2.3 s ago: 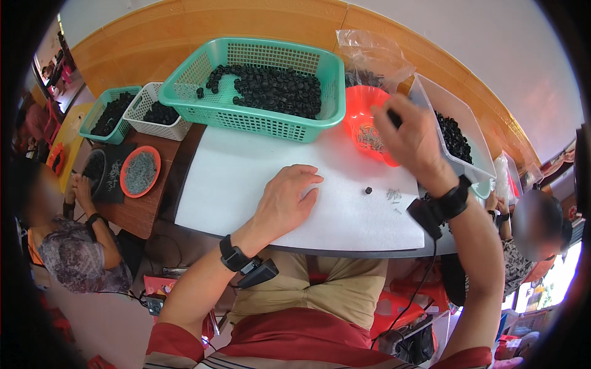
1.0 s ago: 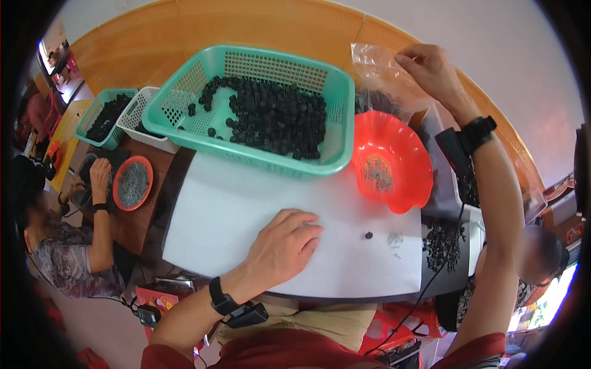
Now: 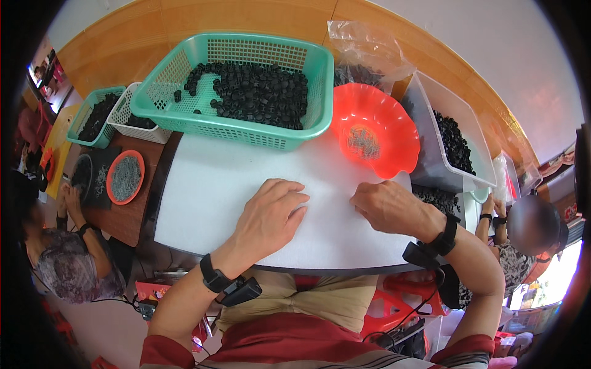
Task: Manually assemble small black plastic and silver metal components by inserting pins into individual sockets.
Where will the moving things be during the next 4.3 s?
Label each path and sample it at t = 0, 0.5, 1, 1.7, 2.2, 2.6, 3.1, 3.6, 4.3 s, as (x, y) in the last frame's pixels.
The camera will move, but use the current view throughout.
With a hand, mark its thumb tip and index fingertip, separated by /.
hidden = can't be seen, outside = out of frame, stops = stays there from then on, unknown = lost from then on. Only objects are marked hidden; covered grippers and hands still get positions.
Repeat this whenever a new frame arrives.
small black plastic cap: (393, 86) (402, 32) hidden hidden hidden hidden hidden hidden hidden
left hand: (301, 211)/(304, 200) (302, 211)/(305, 200) (300, 210)/(303, 200) (298, 206)/(299, 197) (292, 208)/(293, 197) stops
right hand: (367, 208)/(367, 206) (400, 35)/(401, 26) (397, 140)/(396, 132) outside (492, 183)/(495, 151) (434, 147)/(438, 139) (428, 153)/(426, 140) (428, 155)/(420, 146) (428, 159)/(421, 154)

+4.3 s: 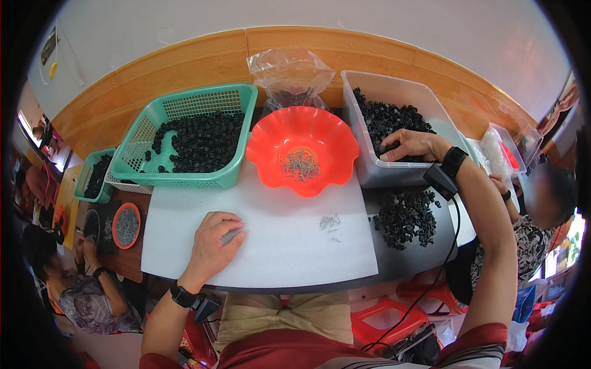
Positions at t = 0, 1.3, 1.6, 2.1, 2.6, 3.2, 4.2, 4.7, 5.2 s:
handful of black plastic caps: (392, 148) (375, 127) (276, 196) (249, 211) (248, 218) (251, 222) (256, 225) (263, 226) (263, 226)
left hand: (241, 236)/(240, 227) (249, 234)/(243, 219) (258, 242)/(228, 189) (266, 251)/(226, 184) (265, 248)/(238, 192) (262, 244)/(243, 197) (265, 247)/(245, 200) (265, 248)/(247, 205) (264, 247)/(246, 205)
right hand: (381, 161)/(378, 157) (345, 119)/(349, 126) (244, 193)/(255, 193) (247, 219)/(251, 206) (247, 221)/(248, 205) (253, 232)/(247, 215) (260, 240)/(249, 214) (286, 238)/(276, 212) (302, 257)/(301, 239)

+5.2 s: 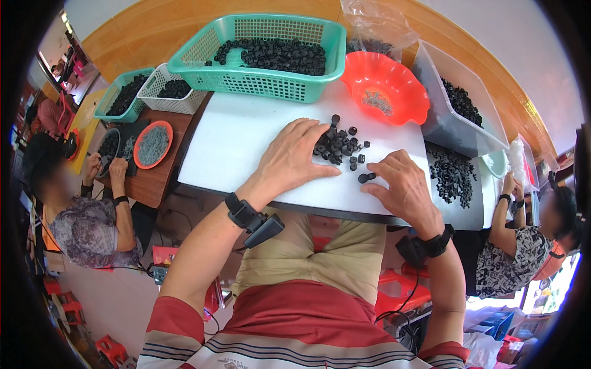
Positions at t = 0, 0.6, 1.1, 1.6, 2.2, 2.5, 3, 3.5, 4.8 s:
handful of black plastic caps: hidden hidden hidden hidden hidden hidden (469, 96) (303, 120) (305, 120)
right hand: (370, 187)/(373, 169) (372, 166)/(377, 155) (456, 99)/(459, 93) (437, 123)/(428, 112) (441, 116)/(440, 117) (443, 107)/(451, 114) (454, 76)/(460, 90) (297, 125)/(307, 117) (300, 146)/(301, 138)

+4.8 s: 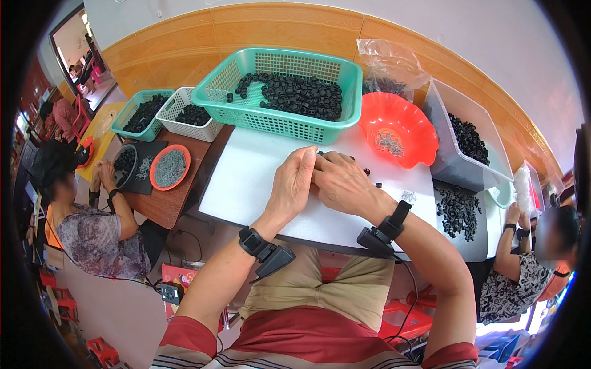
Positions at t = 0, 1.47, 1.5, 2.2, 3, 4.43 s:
handful of black plastic caps: (320, 159) (332, 183) stops
left hand: (309, 151)/(313, 149) (320, 156)/(320, 152) (321, 156)/(320, 153) (327, 163)/(318, 152) (324, 170)/(316, 155) (324, 170)/(317, 159)
right hand: (316, 184)/(316, 177) (364, 166)/(353, 154) (367, 166)/(357, 155) (383, 217)/(382, 209) (378, 215)/(380, 206) (383, 201)/(381, 192)

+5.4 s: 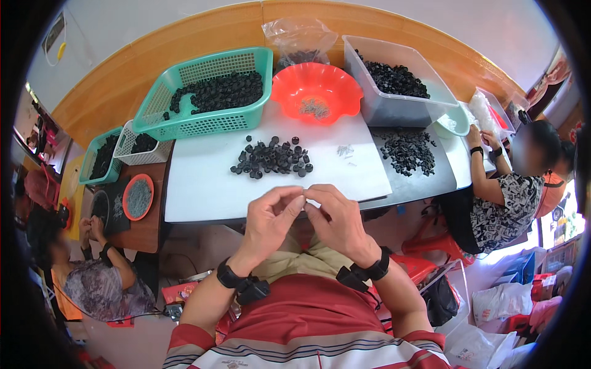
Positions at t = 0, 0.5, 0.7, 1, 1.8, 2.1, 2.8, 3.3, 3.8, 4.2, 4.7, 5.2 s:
small black plastic insert: (304, 196) (305, 207) (311, 211) (314, 215) (319, 215) (319, 222) (322, 224) (325, 224) (326, 220) (325, 216) (332, 214) (356, 202)
silver metal pin: hidden hidden hidden hidden (321, 212) hidden hidden hidden hidden hidden (329, 211) (349, 199)
left hand: (297, 198)/(297, 187) (299, 211)/(302, 203) (304, 216)/(308, 208) (307, 219)/(311, 211) (310, 223)/(314, 211) (312, 225)/(316, 215) (314, 229)/(319, 224) (315, 222)/(323, 222) (316, 218)/(323, 214) (315, 218)/(320, 212) (323, 216)/(325, 210) (306, 189)/(304, 174)
right hand: (312, 203)/(310, 188) (349, 172)/(349, 163) (356, 162)/(355, 155) (358, 166)/(352, 159) (326, 216)/(323, 212) (323, 220)/(321, 217) (326, 227)/(321, 217) (326, 236)/(322, 214) (327, 227)/(321, 209) (328, 225)/(328, 213) (329, 219)/(334, 209) (349, 208)/(357, 198)

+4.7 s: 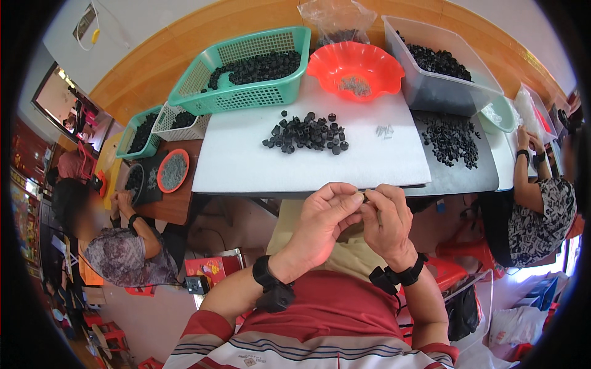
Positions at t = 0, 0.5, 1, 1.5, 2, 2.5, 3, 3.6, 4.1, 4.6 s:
small black plastic insert: (364, 196) (391, 187) (392, 190) (400, 189) (397, 188) (388, 187) (380, 186) (362, 187) (360, 190) (362, 193)
silver metal pin: (360, 192) (385, 183) (386, 186) (394, 186) (390, 185) (381, 184) (373, 182) (355, 184) hidden hidden
black plastic socket cap: (344, 146) (344, 146) (344, 147) (351, 154) (350, 170) (350, 171) (349, 176) (353, 183) (353, 187) (356, 190)
left hand: (353, 197)/(356, 191) (339, 168)/(338, 152) (341, 156)/(339, 148) (348, 164)/(349, 156) (352, 177)/(353, 165) (342, 170)/(351, 161) (337, 174)/(345, 165) (340, 182)/(350, 172) (342, 186)/(351, 176) (344, 190)/(353, 181)
right hand: (360, 201)/(366, 190) (383, 193)/(393, 182) (388, 196)/(395, 186) (396, 197)/(400, 185) (393, 196)/(396, 184) unknown

